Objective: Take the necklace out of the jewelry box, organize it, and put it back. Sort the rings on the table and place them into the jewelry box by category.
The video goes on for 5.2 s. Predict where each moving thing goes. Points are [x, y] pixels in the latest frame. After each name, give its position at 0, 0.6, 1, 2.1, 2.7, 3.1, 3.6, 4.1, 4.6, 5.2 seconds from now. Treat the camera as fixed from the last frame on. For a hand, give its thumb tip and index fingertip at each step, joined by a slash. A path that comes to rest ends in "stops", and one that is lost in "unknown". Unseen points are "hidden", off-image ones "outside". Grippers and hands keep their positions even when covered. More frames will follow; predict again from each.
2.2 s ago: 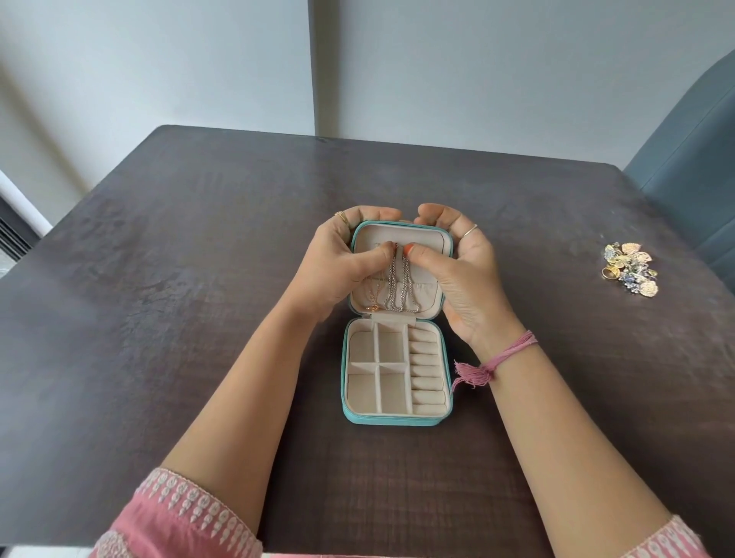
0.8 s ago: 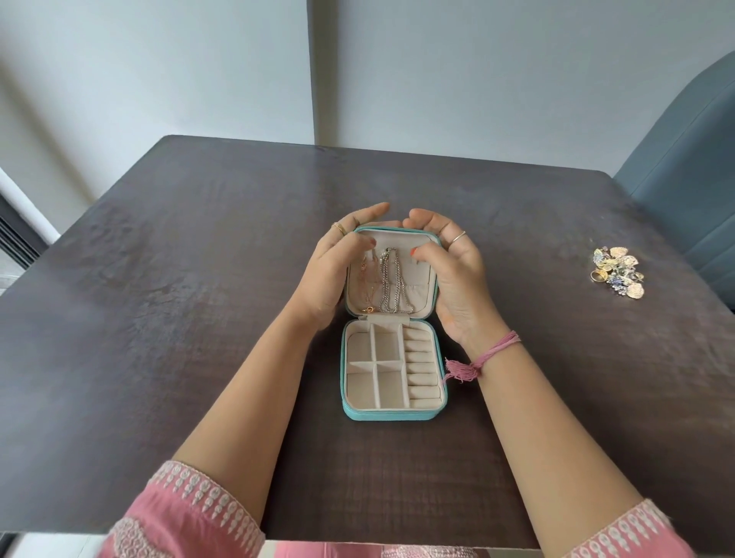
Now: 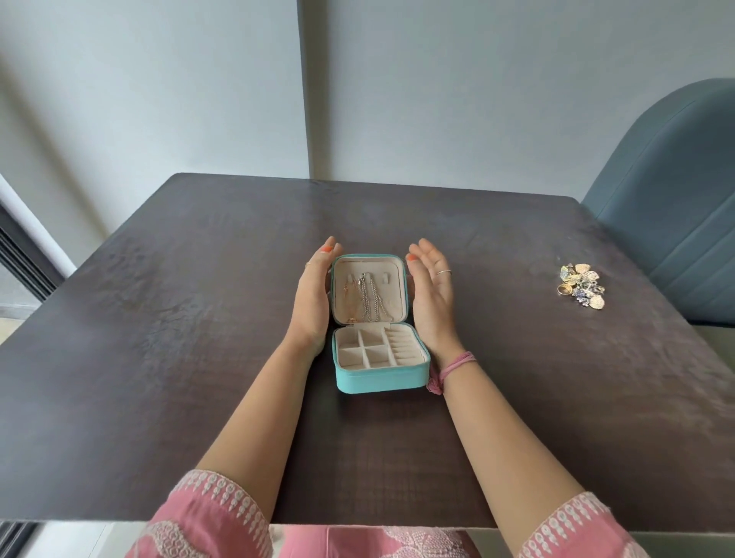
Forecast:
pile of mixed jewelry: [582, 285] [582, 285] [582, 285] [579, 286] [571, 299] [561, 333] [554, 372] [564, 377] stops
gold ring: [564, 289] [564, 289] [564, 289] [557, 291] [546, 301] [529, 332] [515, 370] [514, 371] [514, 371] [516, 380]
left hand: [335, 246]/[341, 234] [319, 269]/[329, 259] [397, 232]/[394, 211] [569, 247]/[576, 266] [548, 263]/[568, 273] [526, 291]/[559, 294] [508, 326]/[535, 326] [492, 356]/[503, 331] [517, 383]/[507, 356] [511, 382]/[515, 381]
right hand: [410, 261]/[417, 244] [413, 264]/[413, 249] [485, 277]/[482, 261] [604, 252]/[574, 250] [596, 266]/[563, 263] [581, 293]/[549, 290] [572, 325]/[537, 322] [603, 325]/[569, 312] [607, 320]/[577, 310] [607, 329]/[586, 317]

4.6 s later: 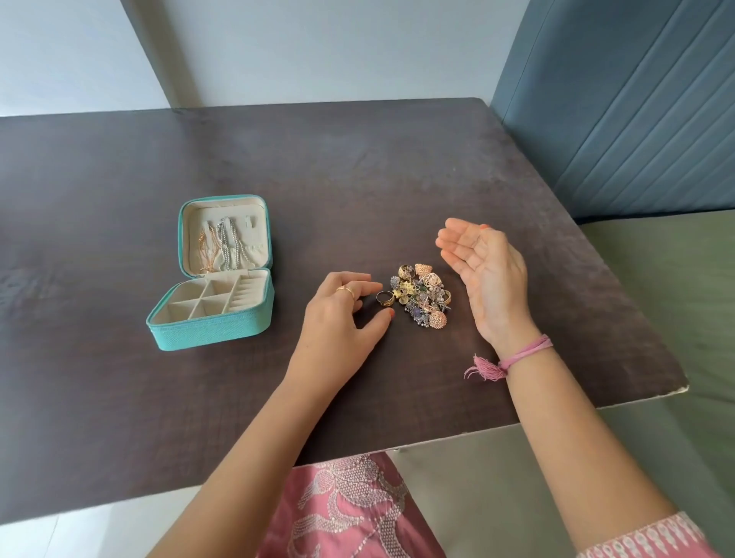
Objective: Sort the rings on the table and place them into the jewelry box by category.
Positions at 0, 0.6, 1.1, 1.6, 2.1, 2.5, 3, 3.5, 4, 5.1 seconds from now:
pile of mixed jewelry: [420, 295] [420, 295] [420, 295] [420, 295] [420, 295] [420, 295] [420, 295] [443, 303] [439, 308] [427, 295]
gold ring: [385, 298] [381, 308] [359, 337] [356, 336] stops
gold ring: hidden hidden hidden hidden [457, 301] [457, 305] [477, 296] [463, 284] [464, 286] [460, 294]
left hand: [388, 309]/[381, 284] [376, 311]/[380, 309] [350, 341]/[355, 337] [409, 356]/[404, 324] [464, 324]/[422, 272] [446, 314]/[432, 271] [446, 278]/[452, 274] [447, 292]/[445, 273] [452, 291]/[453, 290] [467, 290]/[447, 273]
right hand: [478, 230]/[448, 224] [478, 239]/[457, 230] [464, 286]/[452, 268] [474, 300]/[445, 290] [470, 312]/[458, 297] [460, 310]/[464, 308] [479, 284]/[468, 287] [468, 282]/[457, 278] [472, 291]/[460, 276] [465, 299]/[459, 284]

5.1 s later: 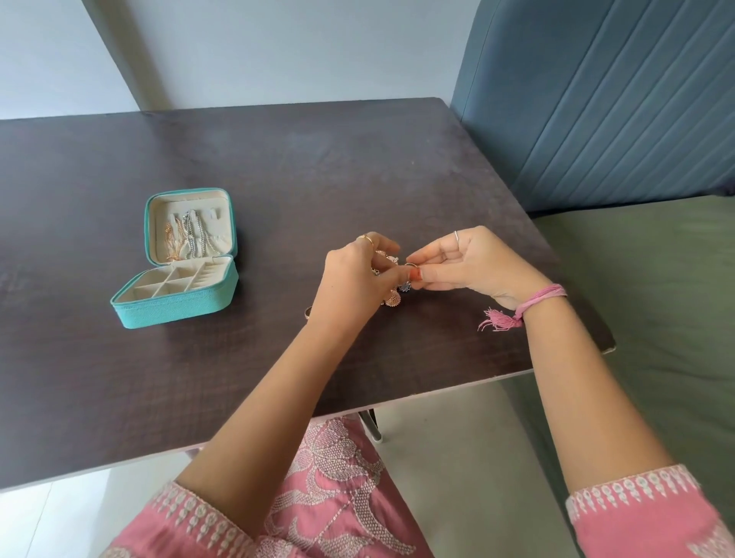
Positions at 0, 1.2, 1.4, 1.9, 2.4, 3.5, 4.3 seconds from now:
gold ring: [410, 273] [336, 329] [329, 328] stops
left hand: [414, 267]/[398, 254] [308, 337]/[294, 292] [297, 321]/[293, 281] [307, 261]/[334, 251] [348, 246]/[357, 236] [360, 252]/[358, 247] [361, 248]/[356, 243]
right hand: [413, 277]/[408, 264] [341, 332]/[331, 319] [346, 329]/[330, 316] [412, 231]/[376, 242] [378, 234]/[358, 236] [364, 249]/[357, 251] [365, 242]/[358, 251]

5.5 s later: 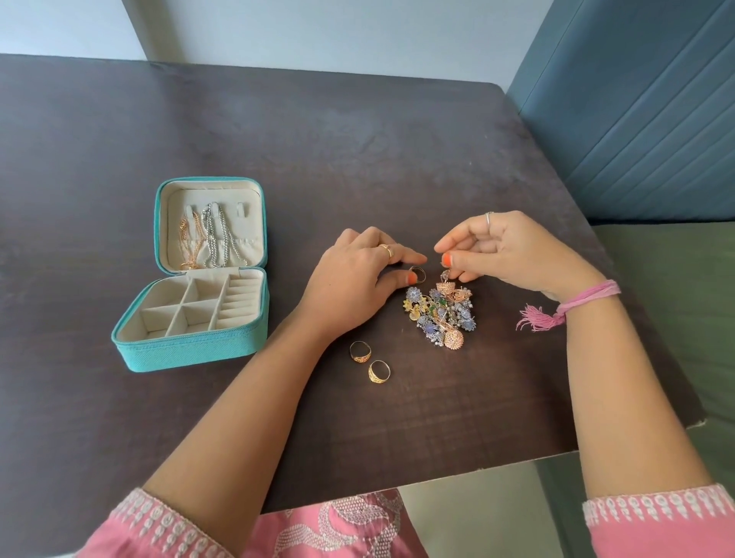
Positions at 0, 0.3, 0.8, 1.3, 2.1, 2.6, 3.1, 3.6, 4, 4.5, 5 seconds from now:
gold ring: [417, 275] [414, 276] [412, 256] [350, 320] hidden hidden hidden hidden hidden [348, 325] [348, 325]
gold ring: hidden hidden hidden hidden hidden hidden [416, 299] [412, 291] [427, 260] [446, 263] [356, 295]
left hand: [413, 270]/[423, 251] [410, 273]/[419, 266] [395, 258]/[407, 250] [305, 297]/[306, 252] [422, 294]/[430, 284] [413, 279]/[420, 280] [412, 302]/[415, 280] [418, 301]/[414, 282] [415, 295]/[414, 278] [385, 222]/[387, 209] [344, 207]/[349, 195]
right hand: [447, 260]/[438, 252] [433, 253]/[433, 252] [417, 244]/[404, 237] [341, 310]/[330, 314] [474, 301]/[433, 302] [429, 292]/[413, 284] [417, 297]/[412, 289] [411, 282]/[403, 286] [436, 254]/[434, 258] [450, 263]/[452, 259] [360, 298]/[350, 291]

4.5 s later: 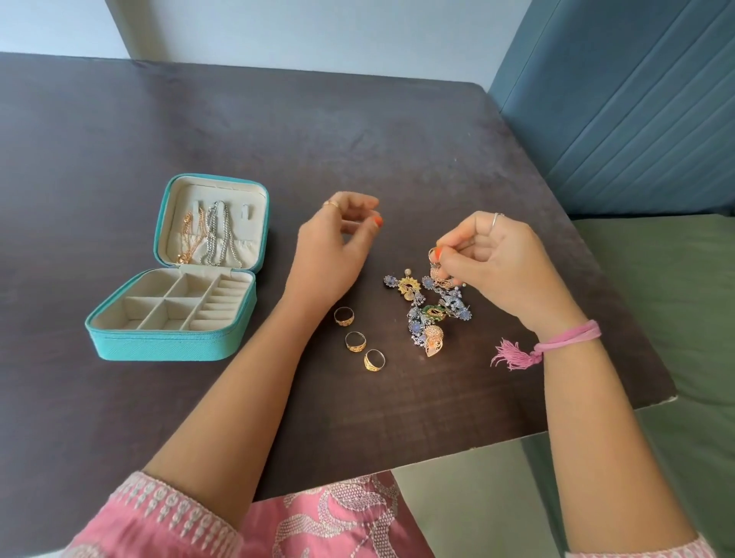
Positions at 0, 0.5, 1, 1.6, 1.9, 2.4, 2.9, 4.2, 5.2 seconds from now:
gold ring: [374, 360] [374, 360] [374, 360] hidden hidden hidden hidden [371, 365] [324, 325]
gold ring: [435, 254] [350, 288] [342, 290] stops
left hand: [377, 216]/[378, 204] [337, 203]/[341, 190] [335, 194]/[338, 182] [400, 310]/[418, 315] [403, 318]/[426, 328] [403, 308]/[428, 295] [461, 381]/[475, 363] [316, 385]/[330, 357] [180, 346]/[159, 335]
right hand: [439, 254]/[442, 250] [354, 290]/[345, 283] [405, 251]/[401, 243] [469, 337]/[430, 325] [499, 322]/[464, 314] [508, 303]/[467, 278] [508, 298]/[462, 273] [361, 367]/[364, 351] [339, 320]/[328, 310]

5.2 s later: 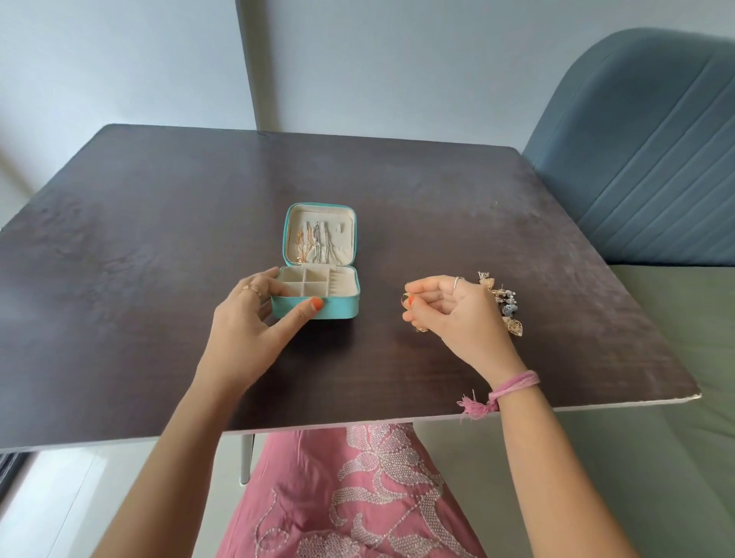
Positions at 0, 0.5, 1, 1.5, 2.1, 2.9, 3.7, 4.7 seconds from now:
turquoise jewelry box: [318, 266] [330, 281] [336, 284] stops
gold ring: [420, 328] [420, 328] [420, 328] [421, 326] [422, 325] [378, 301] [357, 309] [362, 308]
gold ring: [407, 301] [379, 288] [352, 294] stops
left hand: [315, 303]/[299, 298] [333, 363]/[308, 359] [333, 365]/[311, 361] [332, 365]/[307, 351] stops
right hand: [415, 302]/[408, 293] [388, 292]/[378, 282] [360, 297]/[350, 291] [358, 296]/[347, 290] [424, 318]/[419, 309] [383, 301]/[374, 294] [358, 307]/[353, 307] [411, 315]/[408, 313]

